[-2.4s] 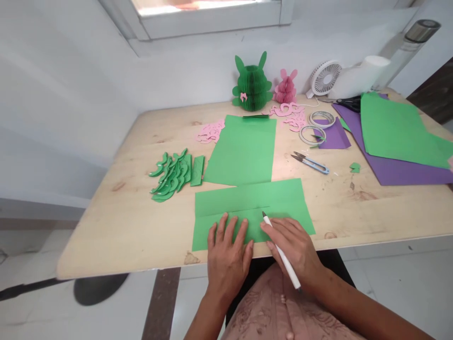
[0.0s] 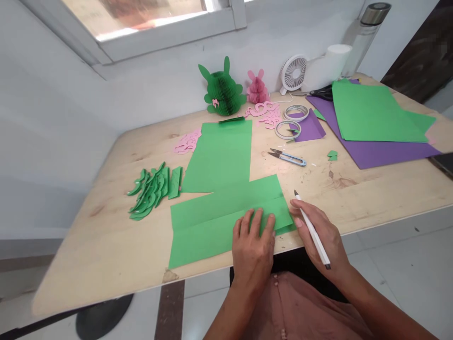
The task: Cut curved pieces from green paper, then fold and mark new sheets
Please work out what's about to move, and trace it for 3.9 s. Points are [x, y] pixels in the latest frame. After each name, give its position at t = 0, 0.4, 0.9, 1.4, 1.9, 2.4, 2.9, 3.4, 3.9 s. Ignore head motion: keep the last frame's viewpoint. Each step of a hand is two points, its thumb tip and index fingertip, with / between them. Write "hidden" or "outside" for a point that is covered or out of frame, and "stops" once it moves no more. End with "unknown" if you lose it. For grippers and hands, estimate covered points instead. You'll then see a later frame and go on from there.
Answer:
white marker pen: [312, 230] [311, 229] [309, 234] [300, 236] [299, 235] [301, 242] [299, 243] [299, 244] [309, 241]
left hand: [268, 231]/[274, 218] [269, 231]/[275, 216] [276, 234]/[276, 217] [263, 237]/[263, 221] [251, 239]/[257, 226] stops
right hand: [299, 221]/[293, 202] [298, 220]/[291, 202] [296, 225]/[289, 206] [292, 224]/[282, 213] [291, 225]/[282, 214] [292, 232]/[280, 223] [292, 233]/[280, 225] [292, 234]/[280, 225] [299, 232]/[285, 222]

